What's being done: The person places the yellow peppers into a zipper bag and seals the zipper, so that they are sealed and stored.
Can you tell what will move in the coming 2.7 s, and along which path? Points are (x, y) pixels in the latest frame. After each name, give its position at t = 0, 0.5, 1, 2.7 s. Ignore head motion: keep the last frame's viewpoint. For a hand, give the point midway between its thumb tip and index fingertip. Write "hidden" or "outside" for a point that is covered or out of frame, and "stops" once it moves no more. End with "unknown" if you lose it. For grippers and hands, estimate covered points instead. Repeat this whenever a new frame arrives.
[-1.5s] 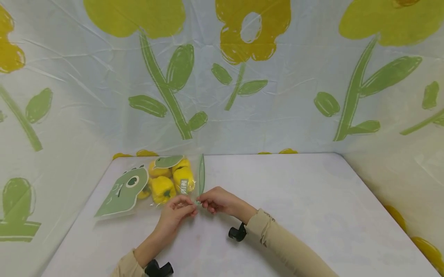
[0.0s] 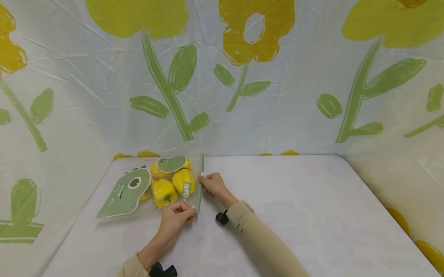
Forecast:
right hand: (201, 182) (202, 168) (202, 159) unknown

